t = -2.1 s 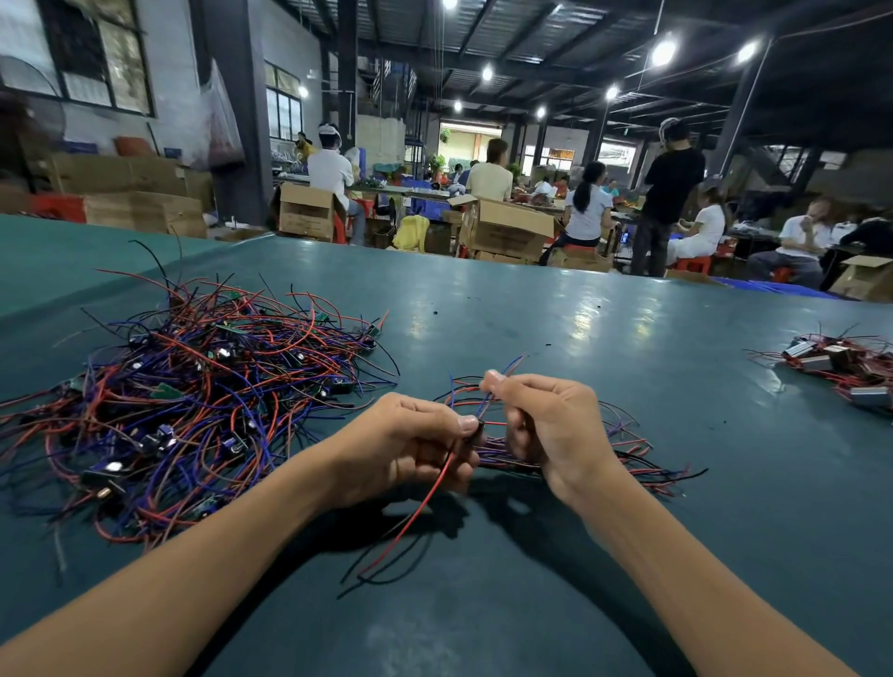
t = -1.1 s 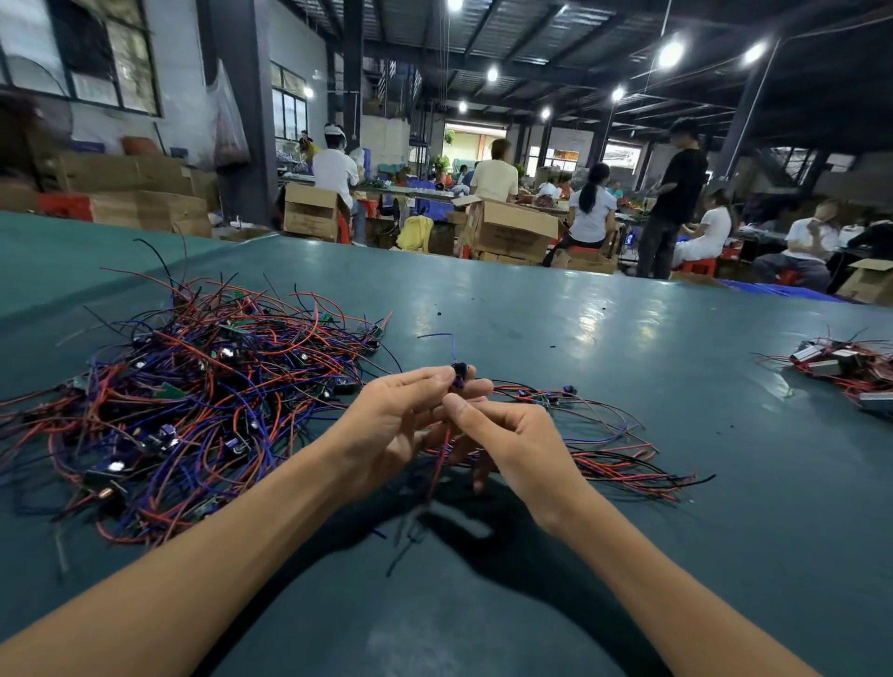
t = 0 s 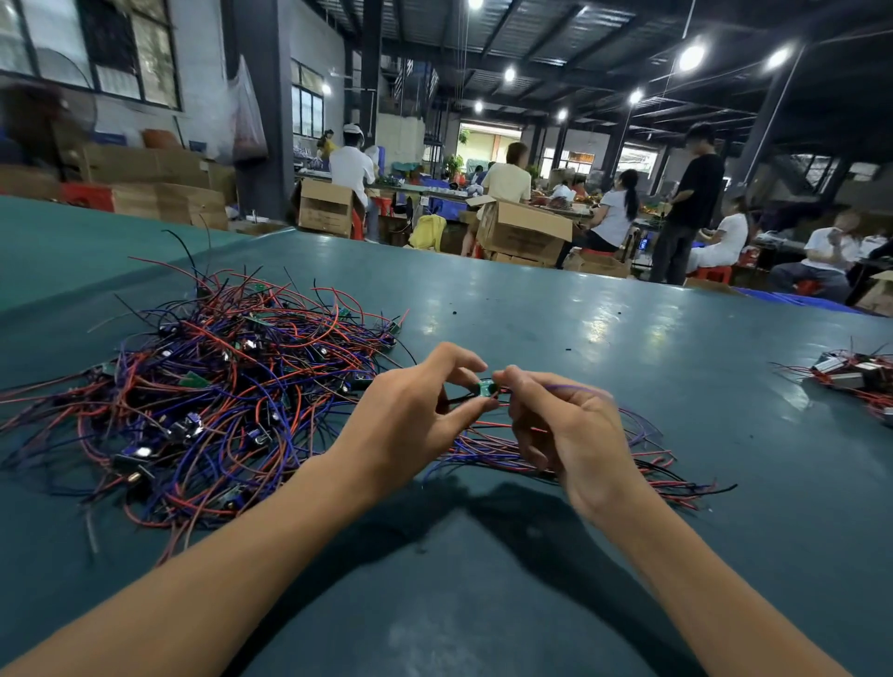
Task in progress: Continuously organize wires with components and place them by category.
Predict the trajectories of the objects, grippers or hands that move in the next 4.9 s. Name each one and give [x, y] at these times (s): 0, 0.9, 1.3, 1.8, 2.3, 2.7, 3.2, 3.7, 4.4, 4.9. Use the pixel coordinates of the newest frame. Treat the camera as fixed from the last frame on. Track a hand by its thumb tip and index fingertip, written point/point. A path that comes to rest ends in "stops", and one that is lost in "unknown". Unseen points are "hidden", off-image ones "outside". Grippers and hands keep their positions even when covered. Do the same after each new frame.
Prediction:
small circuit board with red, black and blue wires: [487, 389] [492, 384] [490, 363] [521, 380] [576, 444] [561, 446] hidden hidden hidden hidden
small circuit board with red, black and blue wires: hidden hidden hidden hidden hidden hidden hidden hidden [549, 446] [475, 384]
left hand: [489, 403]/[475, 364] [476, 376]/[478, 402] [469, 357]/[478, 384] [493, 390]/[520, 388] [494, 456]/[506, 447] [454, 421]/[469, 428] [348, 395]/[335, 383] [381, 344]/[372, 341] [514, 420]/[536, 427] [473, 404]/[480, 361]
right hand: [509, 376]/[492, 379] [507, 392]/[494, 391] [507, 364]/[466, 417] [542, 352]/[514, 361] [690, 338]/[688, 400] [710, 388]/[707, 426] [509, 401]/[530, 430] [506, 406]/[524, 435] [478, 447]/[461, 442] [526, 370]/[506, 369]

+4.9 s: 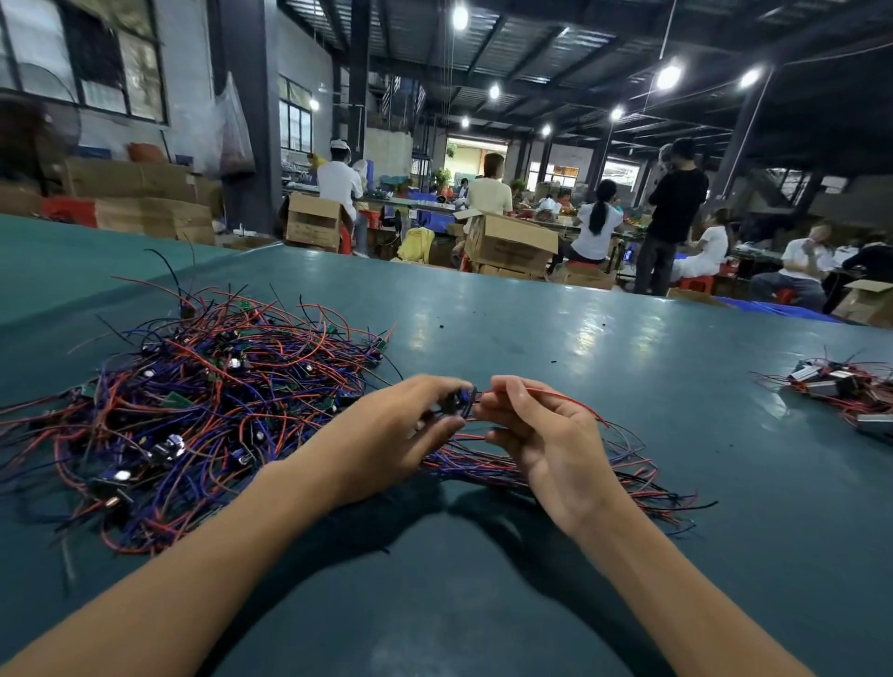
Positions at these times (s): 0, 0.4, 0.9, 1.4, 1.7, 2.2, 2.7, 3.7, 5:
small circuit board with red, black and blue wires: [460, 401] [471, 386] [445, 359] [450, 342] [460, 354] [478, 380] [455, 375] [558, 374] [484, 379]
left hand: [459, 421]/[465, 377] [441, 393]/[469, 361] [444, 363]/[445, 361] [443, 345]/[454, 352] [463, 377]/[464, 345] [477, 397]/[477, 373] [451, 388]/[450, 371] [477, 424]/[475, 441] [467, 391]/[471, 373]
right hand: [510, 387]/[491, 385] [497, 391]/[472, 388] [500, 391]/[483, 380] [499, 395]/[491, 394] [493, 387]/[463, 407] [515, 380]/[499, 379] [580, 359]/[571, 365] [561, 361]/[538, 374] [518, 385]/[500, 377]

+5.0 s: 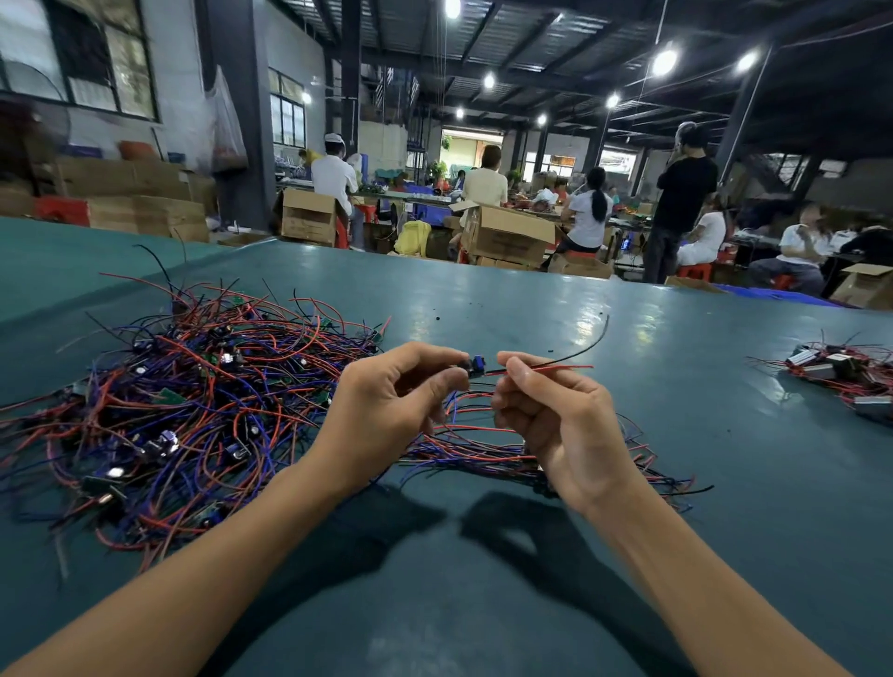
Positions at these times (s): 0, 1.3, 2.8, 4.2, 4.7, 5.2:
small circuit board with red, black and blue wires: [476, 367] [543, 403] hidden hidden hidden hidden
small circuit board with red, black and blue wires: hidden hidden [443, 394] [472, 379] [467, 386] [457, 369]
left hand: [460, 379]/[463, 362] [470, 417]/[482, 405] [442, 397]/[443, 394] [466, 397]/[469, 379] [473, 392]/[474, 410] [454, 370]/[464, 390]
right hand: [510, 372]/[492, 365] [651, 343]/[643, 353] [480, 421]/[457, 383] [506, 361]/[481, 375] [515, 359]/[497, 367] [587, 347]/[555, 358]

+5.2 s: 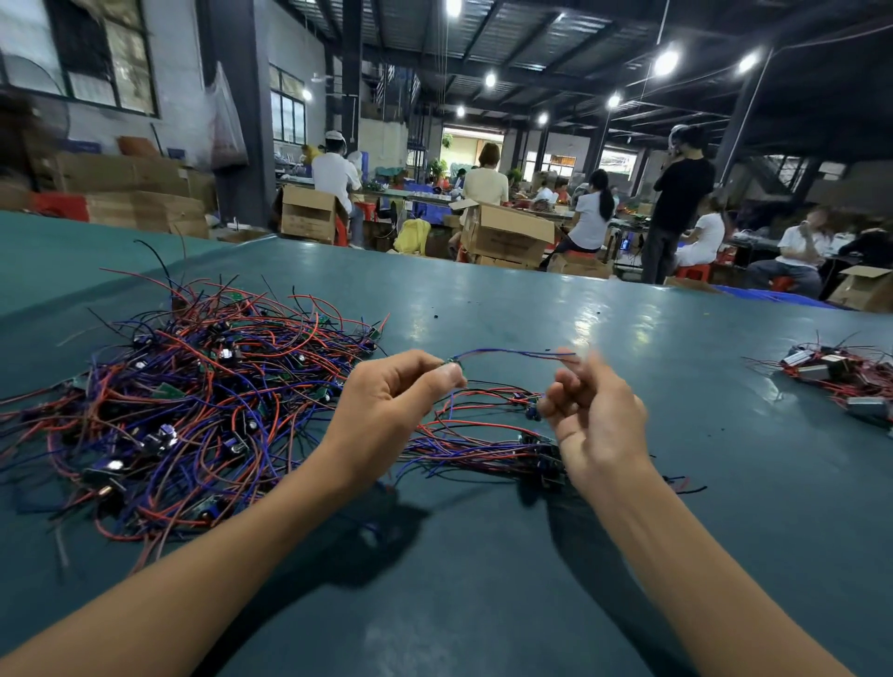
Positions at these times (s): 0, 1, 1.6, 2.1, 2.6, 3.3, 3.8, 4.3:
small circuit board with red, black and blue wires: [453, 366] [519, 379] [541, 351] [540, 359] [526, 353] [440, 365] [451, 377] [502, 408]
left hand: [450, 366]/[460, 386] [484, 405]/[498, 432] [501, 429]/[509, 462] [516, 477]/[505, 489] [450, 368]/[454, 435] [422, 344]/[453, 355] [427, 357]/[430, 346] [437, 362]/[435, 368]
right hand: [582, 346]/[551, 356] [521, 362]/[523, 372] [529, 358]/[520, 363] [530, 364]/[525, 368] [521, 363]/[503, 372] [463, 405]/[440, 411] [489, 394]/[484, 387] [536, 413]/[530, 417]

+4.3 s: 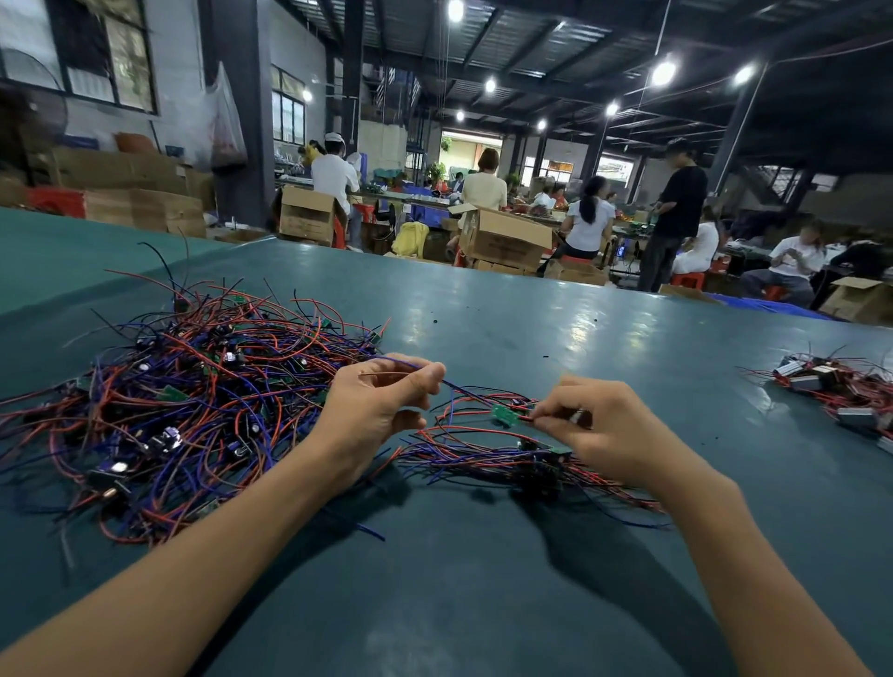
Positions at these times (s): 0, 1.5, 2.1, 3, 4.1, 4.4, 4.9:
small circuit board with red, black and blue wires: hidden hidden [432, 361] [439, 391] [467, 395] [461, 391] [476, 405]
left hand: [440, 370]/[438, 375] [296, 360]/[300, 361] [424, 370]/[450, 358] [459, 400]/[458, 352] [467, 404]/[471, 385] [458, 401]/[463, 376] [473, 414]/[481, 386]
right hand: [536, 421]/[531, 425] [480, 446]/[457, 448] [458, 415]/[453, 390] [516, 376]/[500, 377] [529, 364]/[518, 369] [521, 369]/[516, 381] [524, 364]/[511, 376]

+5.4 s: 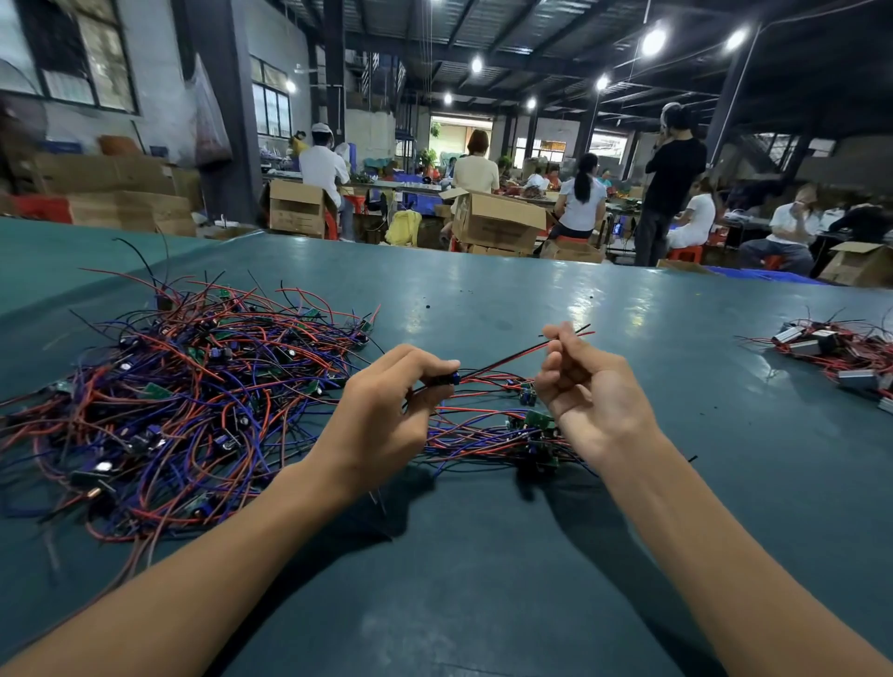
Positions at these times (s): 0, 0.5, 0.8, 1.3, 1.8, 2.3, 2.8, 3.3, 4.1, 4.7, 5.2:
small circuit board with red, black and blue wires: [448, 378] [443, 382] [441, 384] [439, 384] [402, 355] [431, 363] [365, 348] [367, 336] [409, 350] [500, 353] [518, 377]
left hand: [440, 388]/[449, 366] [437, 392]/[447, 370] [435, 392]/[444, 371] [443, 395]/[445, 370] [412, 362]/[411, 350] [445, 366]/[453, 364] [378, 348]/[386, 350] [383, 335]/[407, 341] [412, 337]/[428, 352] [452, 403]/[467, 406] [438, 385]/[447, 400]
right hand: [555, 326]/[539, 335] [563, 324]/[540, 337] [568, 323]/[544, 336] [581, 329]/[556, 324] [523, 351]/[500, 345] [435, 388]/[413, 406] [399, 441]/[400, 469] [520, 331]/[506, 417] [509, 342]/[475, 414] [517, 335]/[501, 350] [614, 335]/[590, 346]

